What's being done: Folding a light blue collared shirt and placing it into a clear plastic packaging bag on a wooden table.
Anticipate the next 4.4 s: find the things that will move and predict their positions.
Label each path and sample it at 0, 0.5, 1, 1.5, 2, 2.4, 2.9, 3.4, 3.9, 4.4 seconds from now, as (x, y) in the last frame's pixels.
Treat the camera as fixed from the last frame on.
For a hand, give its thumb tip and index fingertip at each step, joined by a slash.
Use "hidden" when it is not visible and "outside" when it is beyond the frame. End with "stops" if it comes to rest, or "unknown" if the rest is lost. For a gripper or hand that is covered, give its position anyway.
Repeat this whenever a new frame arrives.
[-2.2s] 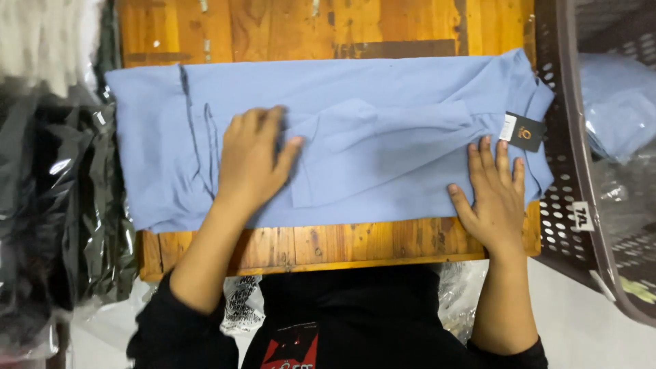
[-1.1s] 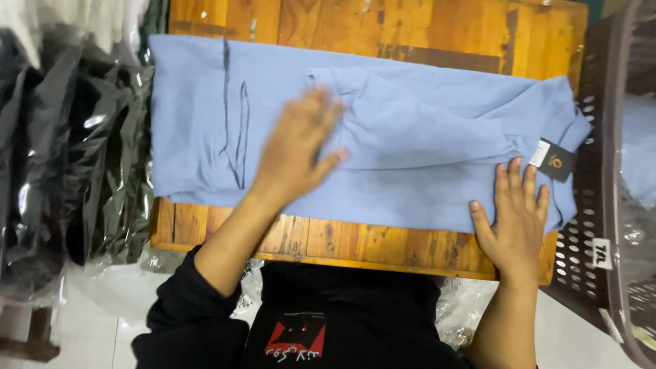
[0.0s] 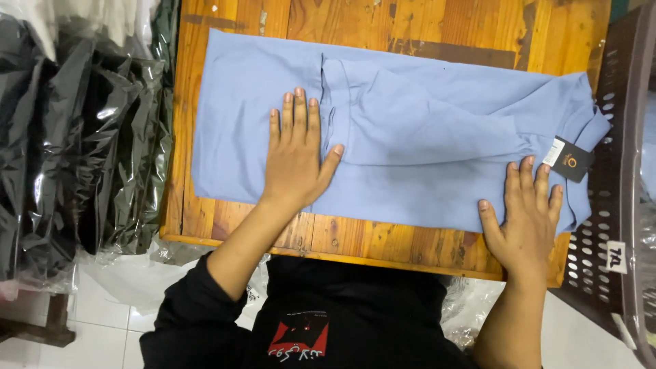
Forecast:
light blue collared shirt: (390, 138) (390, 140) (390, 139) (351, 171) (424, 155) (420, 152) (407, 156) (432, 153) (466, 151) (477, 161)
left hand: (338, 145)/(312, 99) (316, 92)/(318, 53) (227, 148)/(208, 154) (161, 198)/(150, 161) (349, 256)/(351, 241) (367, 170)/(368, 129) (398, 73)/(416, 49) (452, 51)/(465, 38) (541, 63)/(567, 39) (565, 68)/(555, 47)
right hand: (485, 202)/(513, 164) (485, 203)/(514, 164) (465, 209)/(502, 167) (408, 202)/(423, 156) (340, 171)/(347, 124) (474, 145)/(470, 128) (419, 191)/(427, 199) (449, 231)/(448, 200) (560, 218)/(585, 206) (581, 211)/(602, 193)

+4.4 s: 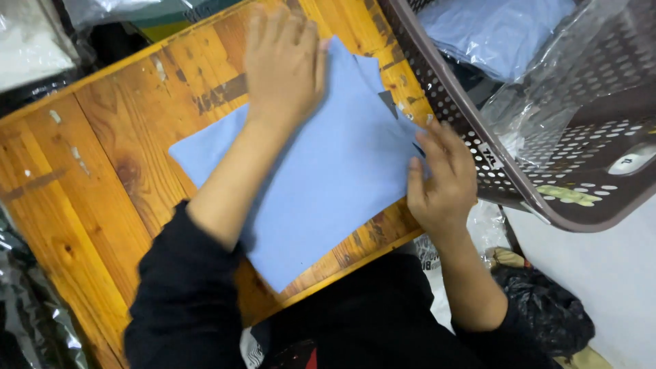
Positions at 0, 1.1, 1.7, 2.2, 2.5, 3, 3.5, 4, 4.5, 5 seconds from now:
light blue collared shirt: (313, 164) (286, 165) (288, 173) (283, 176) (280, 173) (274, 175) (279, 221) (354, 212) (312, 209) (277, 171)
left hand: (324, 48)/(306, 36) (301, 269)/(255, 222) (260, 268)/(223, 240) (267, 287)/(258, 284) (256, 291)/(253, 300) (259, 308)/(256, 310) (242, 281)/(249, 259) (369, 341)/(348, 243) (153, 274)/(72, 207) (178, 228)/(177, 210)
right hand: (417, 154)/(420, 132) (342, 133)/(341, 93) (298, 267)/(288, 244) (331, 204)/(327, 157) (344, 163)/(349, 123) (270, 269)/(252, 256) (289, 359)/(248, 327) (312, 208)/(311, 163) (353, 144)/(348, 120) (413, 98)/(399, 88)

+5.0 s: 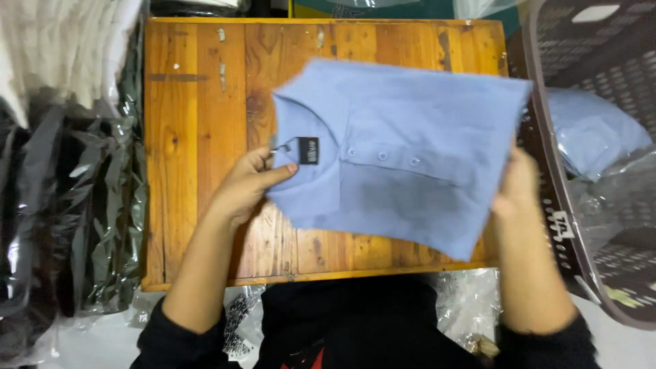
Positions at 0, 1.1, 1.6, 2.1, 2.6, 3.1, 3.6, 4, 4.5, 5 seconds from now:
light blue collared shirt: (395, 159) (384, 160) (381, 158) (386, 159) (385, 152) (381, 151) (382, 152) (383, 150) (383, 159) (383, 161)
left hand: (300, 167)/(297, 154) (368, 129)/(343, 79) (333, 83)/(329, 51) (325, 62)/(307, 73) (329, 222)/(287, 187) (291, 210)/(286, 201) (321, 218)/(307, 183) (331, 222)/(332, 184) (278, 159)/(273, 141) (273, 51)/(266, 72)
right hand: (534, 148)/(516, 138) (456, 95)/(474, 98) (438, 89)/(437, 77) (476, 86)/(486, 108) (408, 236)/(411, 184) (423, 236)/(436, 225) (458, 213)/(460, 200) (422, 184)/(436, 149) (431, 159)/(436, 145) outside

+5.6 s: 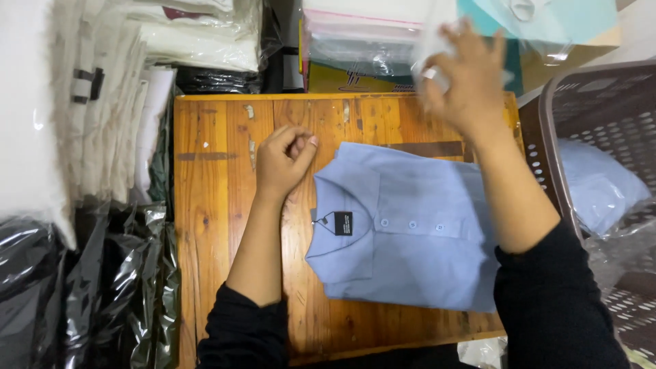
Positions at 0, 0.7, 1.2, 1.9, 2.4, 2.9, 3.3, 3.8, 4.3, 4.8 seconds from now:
light blue collared shirt: (410, 228) (410, 228) (410, 228) (410, 228) (410, 228) (410, 228) (410, 228) (405, 230) (441, 286) (422, 269)
clear plastic packaging bag: (443, 46) (325, 153) (334, 135) (391, 151) (351, 171) (333, 186) (316, 178) (286, 175) (293, 165) (303, 167)
left hand: (312, 140)/(311, 142) (295, 144)/(297, 122) (257, 130)/(305, 113) (322, 165)/(327, 124) (245, 135)/(242, 105) (298, 152)/(299, 116) (379, 241)/(378, 194) (324, 207)/(325, 164) (346, 219)/(353, 192) (366, 249)/(371, 203)
right hand: (426, 82)/(427, 75) (343, 179)/(357, 149) (377, 173)/(374, 174) (379, 156)/(373, 150) (464, 183)/(453, 172) (423, 229)/(421, 222) (412, 236)/(412, 217) (395, 186)/(404, 163) (430, 255)/(433, 235) (410, 218)/(411, 204)

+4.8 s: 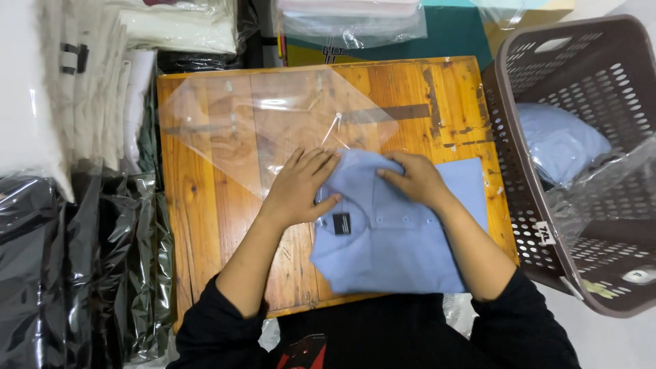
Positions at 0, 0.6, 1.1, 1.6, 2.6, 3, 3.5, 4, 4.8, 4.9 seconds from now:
light blue collared shirt: (398, 223) (405, 199) (406, 196) (396, 194) (409, 176) (401, 178) (400, 176) (395, 172) (377, 166) (376, 168)
clear plastic packaging bag: (277, 128) (295, 121) (291, 116) (293, 116) (288, 112) (284, 111) (282, 108) (300, 105) (293, 102) (293, 101)
left hand: (340, 200)/(341, 158) (324, 200)/(336, 156) (306, 175)/(305, 150) (310, 180)/(310, 165) (301, 172)/(297, 159) (295, 171)/(289, 159) (297, 165)/(282, 164) (280, 166)/(281, 158) (272, 162)/(273, 160) (270, 162)/(271, 162)
right hand: (380, 172)/(380, 160) (394, 141)/(398, 131) (396, 138)/(401, 130) (382, 133)/(389, 129) (354, 208)/(341, 187) (349, 197)/(336, 178) (347, 190)/(337, 172) (335, 174)/(325, 154) (299, 166)/(293, 144) (296, 178)/(292, 150)

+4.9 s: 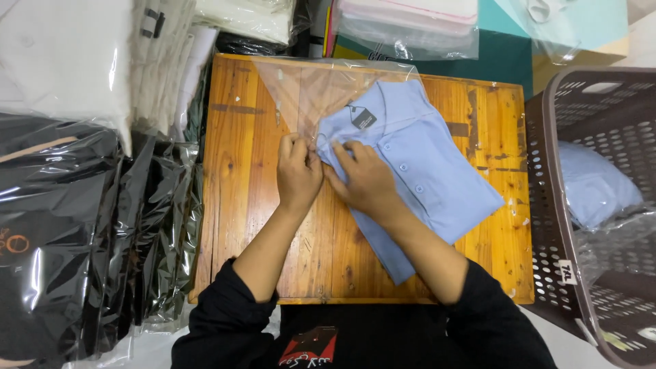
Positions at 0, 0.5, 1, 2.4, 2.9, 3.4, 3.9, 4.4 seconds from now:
light blue collared shirt: (410, 176) (397, 170) (394, 170) (388, 180) (399, 203) (406, 211) (403, 195) (402, 227)
clear plastic packaging bag: (343, 97) (339, 97) (341, 99) (383, 116) (383, 141) (388, 167) (404, 156) (399, 193)
left hand: (309, 152)/(311, 153) (306, 156)/(306, 152) (309, 140)/(309, 139) (314, 149)/(310, 151) (330, 201)/(328, 203) (348, 248)/(344, 251) (334, 221)/(330, 221) (332, 288)/(325, 266)
right hand: (332, 172)/(334, 144) (336, 182)/(331, 149) (330, 180)/(327, 149) (448, 156)/(447, 155) (462, 166)/(460, 167) (475, 219)/(471, 216) (467, 223)/(463, 230) (481, 267)/(475, 271)

